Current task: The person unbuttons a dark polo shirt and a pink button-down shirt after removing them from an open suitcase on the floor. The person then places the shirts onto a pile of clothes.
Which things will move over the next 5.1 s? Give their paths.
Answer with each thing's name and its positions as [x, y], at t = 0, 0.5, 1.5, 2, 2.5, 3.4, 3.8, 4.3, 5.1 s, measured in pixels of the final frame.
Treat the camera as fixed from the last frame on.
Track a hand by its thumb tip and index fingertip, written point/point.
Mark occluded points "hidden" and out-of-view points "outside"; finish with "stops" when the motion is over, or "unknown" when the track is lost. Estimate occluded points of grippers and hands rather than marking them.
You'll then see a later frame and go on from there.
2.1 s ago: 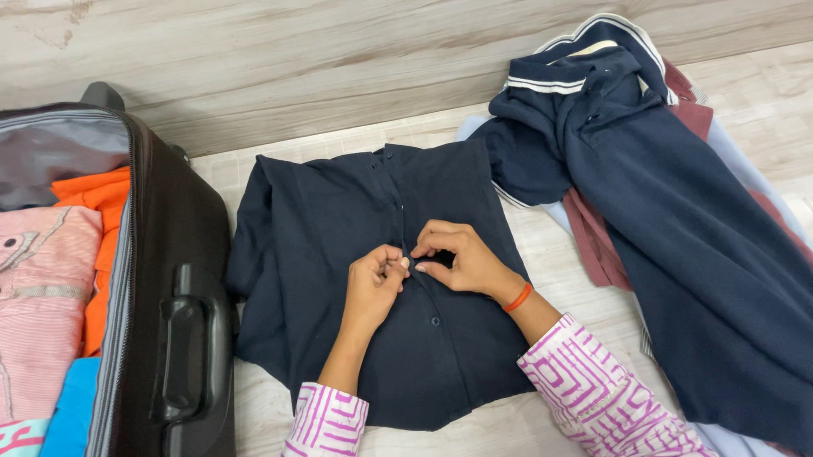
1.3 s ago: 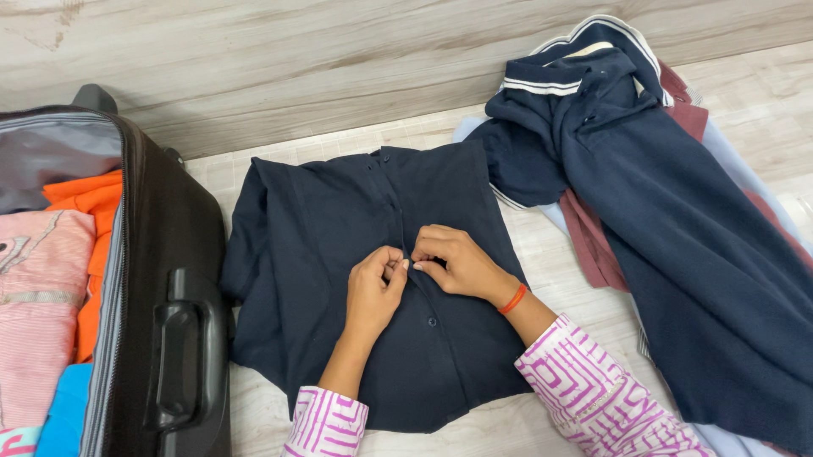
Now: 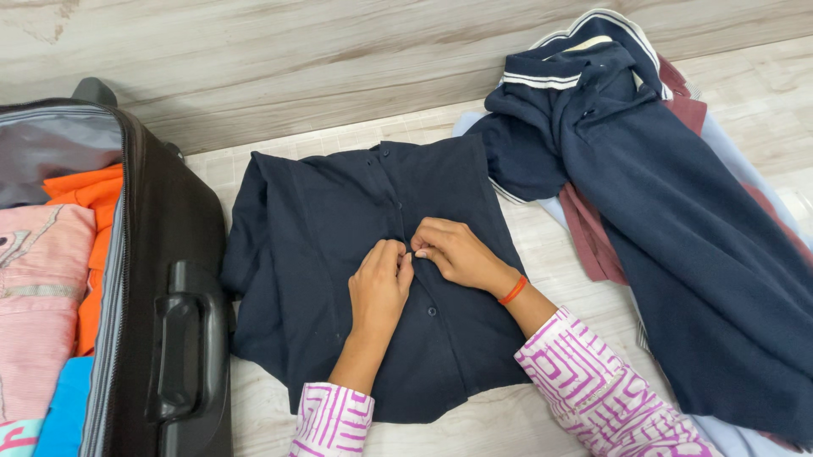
dark navy button-up shirt: [376, 236] [378, 237] [375, 239] [379, 263] [376, 272] [373, 273] [369, 273] [384, 280] [396, 296]
left hand: [408, 254]/[401, 256] [411, 254]/[408, 255] [410, 261]/[404, 263] [441, 299]/[411, 317] [421, 320]/[424, 329] [425, 327]/[426, 336] [413, 311]/[410, 313] [381, 416]/[375, 418] [352, 247]/[357, 232]
right hand: [418, 249]/[422, 250] [421, 250]/[421, 250] [420, 252]/[420, 253] [429, 259]/[429, 254] [431, 328]/[434, 314] [433, 316]/[435, 317] [428, 328]/[428, 328] [513, 245]/[505, 245] [484, 213]/[462, 194]

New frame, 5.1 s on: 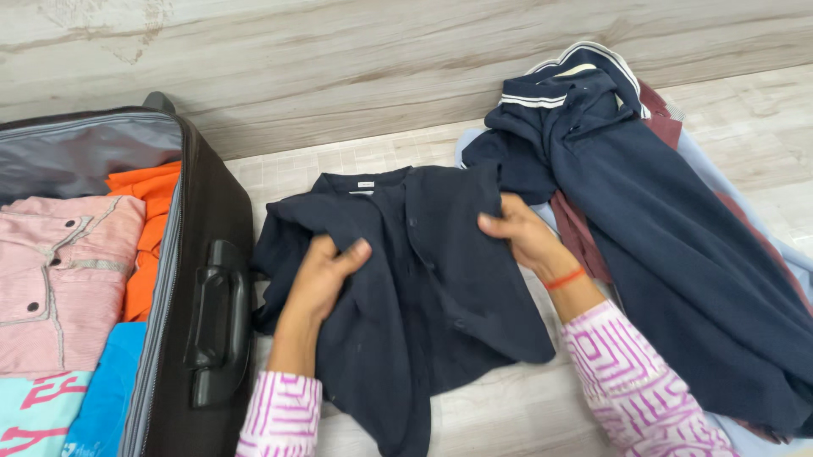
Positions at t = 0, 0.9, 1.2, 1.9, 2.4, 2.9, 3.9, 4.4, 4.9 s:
dark navy button-up shirt: [404, 289] [428, 288] [426, 292] [438, 281] [436, 290] [411, 217] [664, 208] [692, 191] [643, 235]
left hand: [367, 245]/[371, 235] [353, 314]/[327, 325] [393, 199]/[341, 179] [308, 163]/[294, 162] [385, 200]/[373, 174] outside [547, 41]/outside [604, 30]/outside [536, 300]/[504, 280]
right hand: [479, 217]/[462, 202] [547, 258]/[528, 253] [496, 348]/[481, 290] [566, 384]/[543, 353] [542, 344]/[557, 279] [522, 304]/[527, 255] outside [792, 125]/outside [693, 353]/[728, 276]

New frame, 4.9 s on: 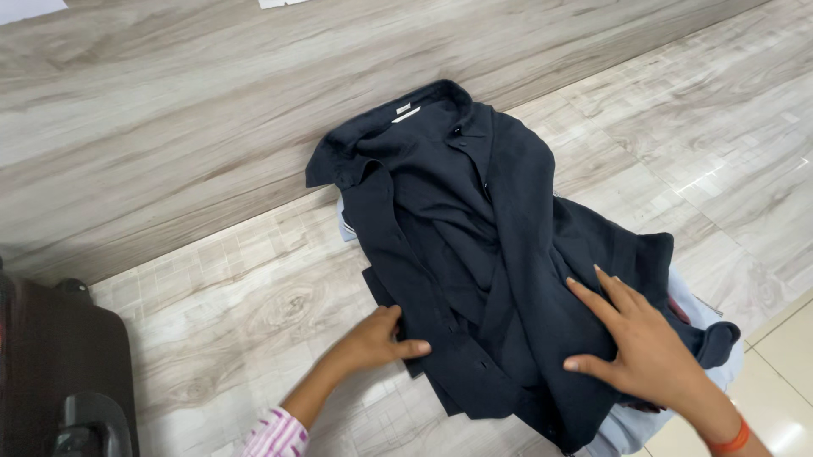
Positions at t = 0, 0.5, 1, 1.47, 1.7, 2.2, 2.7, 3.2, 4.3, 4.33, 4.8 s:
dark navy button-up shirt: [495, 260] [510, 247] [490, 255] [474, 240] [477, 234] [505, 241] [528, 260] [504, 245] stops
left hand: [427, 348]/[401, 331] [459, 322]/[473, 310] [557, 405]/[548, 383] [556, 414]/[546, 382] [567, 445]/[555, 390] [663, 448]/[631, 365] outside/[573, 449] outside outside outside outside
right hand: [561, 363]/[568, 281] [739, 300]/[733, 299] [606, 368]/[629, 322] [599, 357]/[623, 315] [609, 355]/[628, 314] [644, 427]/[660, 369] [664, 386]/[661, 385] [440, 354]/[427, 357] outside outside outside

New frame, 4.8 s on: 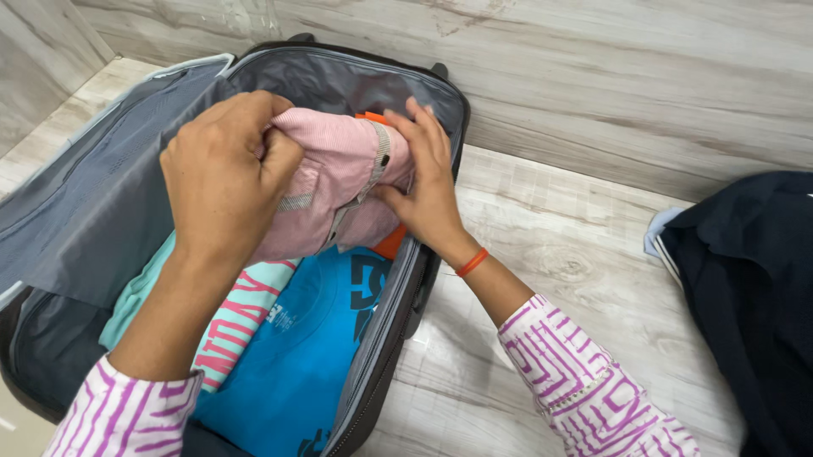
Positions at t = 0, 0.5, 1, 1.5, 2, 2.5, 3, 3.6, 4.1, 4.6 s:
pink button-down shirt: [337, 180] [694, 194] [637, 339] [633, 311] [647, 300] [637, 298] [637, 296] [646, 295] [651, 302] [635, 312]
left hand: [274, 129]/[282, 119] [560, 265]/[608, 240] [554, 336]/[551, 339] [599, 303]/[595, 284] [605, 310]/[605, 297] [601, 301]/[601, 301] [599, 296]/[597, 297] [599, 289]/[611, 287] [594, 283]/[573, 251] [539, 273]/[528, 269]
right hand: [376, 193]/[390, 117] [707, 257]/[734, 271] [635, 345]/[633, 326] [618, 303]/[626, 302] [621, 312]/[623, 306] [614, 314]/[620, 310] [612, 307]/[621, 303] [622, 322]/[622, 305] [656, 305]/[668, 293] [683, 305]/[684, 309]

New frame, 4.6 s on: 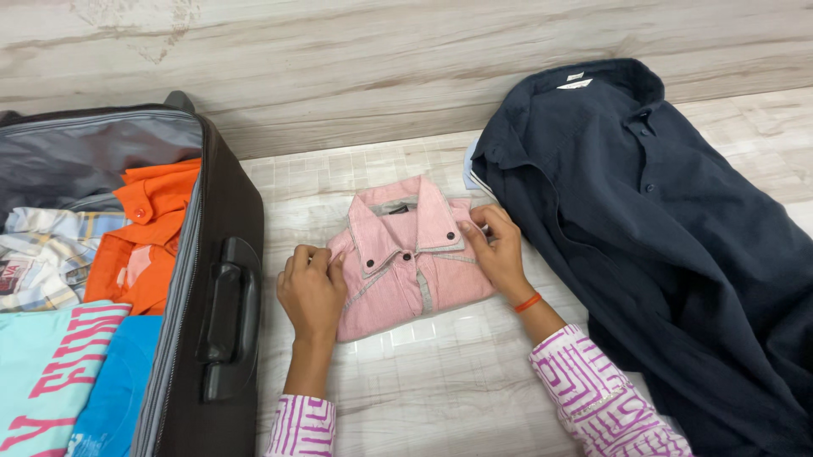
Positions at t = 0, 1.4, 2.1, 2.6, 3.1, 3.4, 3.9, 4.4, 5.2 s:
pink button-down shirt: [406, 260] [391, 337] [406, 288] [398, 264] [395, 261] [393, 261] [393, 263] [390, 263] [388, 280]
left hand: [339, 257]/[329, 257] [169, 323]/[105, 315] [373, 197]/[372, 181] [382, 221]/[379, 205] [381, 222]/[381, 206] [388, 220]/[388, 206] [389, 218]/[386, 218] [376, 211]/[374, 211] [377, 278]/[378, 268]
right hand: [465, 226]/[470, 228] [526, 293]/[550, 287] [424, 191]/[424, 172] [401, 219]/[391, 212] [399, 216]/[395, 211] [395, 213]/[395, 208] [398, 214]/[396, 210] [407, 205]/[406, 203] [393, 300]/[385, 286]

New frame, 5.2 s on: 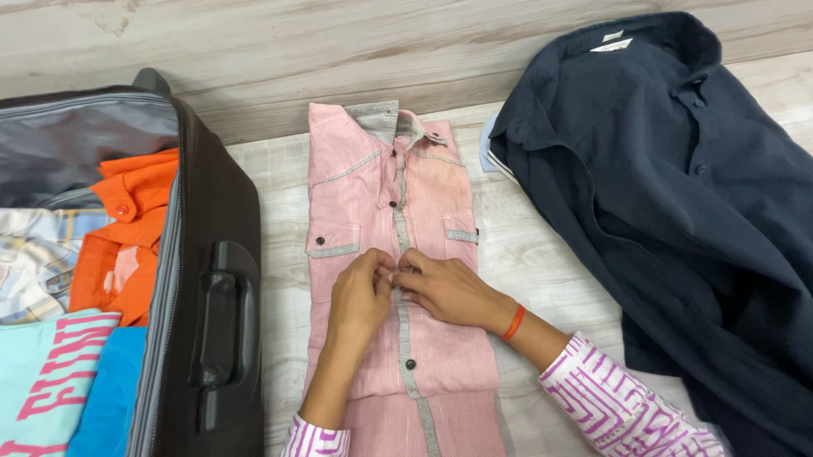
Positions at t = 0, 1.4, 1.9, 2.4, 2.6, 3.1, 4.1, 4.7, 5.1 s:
pink button-down shirt: [399, 279] [398, 276] [395, 276] [387, 289] [390, 288] [387, 286] [388, 284] [387, 291] [389, 294]
left hand: [386, 276]/[387, 265] [400, 279]/[390, 279] [389, 268]/[379, 272] [375, 261]/[366, 262] [378, 278]/[374, 260] [389, 321]/[399, 304] [394, 306]/[389, 305] [398, 347]/[403, 334] [422, 395]/[412, 380]
right hand: [406, 302]/[396, 287] [414, 277]/[410, 274] [406, 326]/[395, 310] [405, 335]/[412, 324] [407, 305]/[410, 296] [408, 312]/[407, 304] [416, 302]/[423, 298] [441, 272]/[443, 270] [442, 296]/[436, 288]

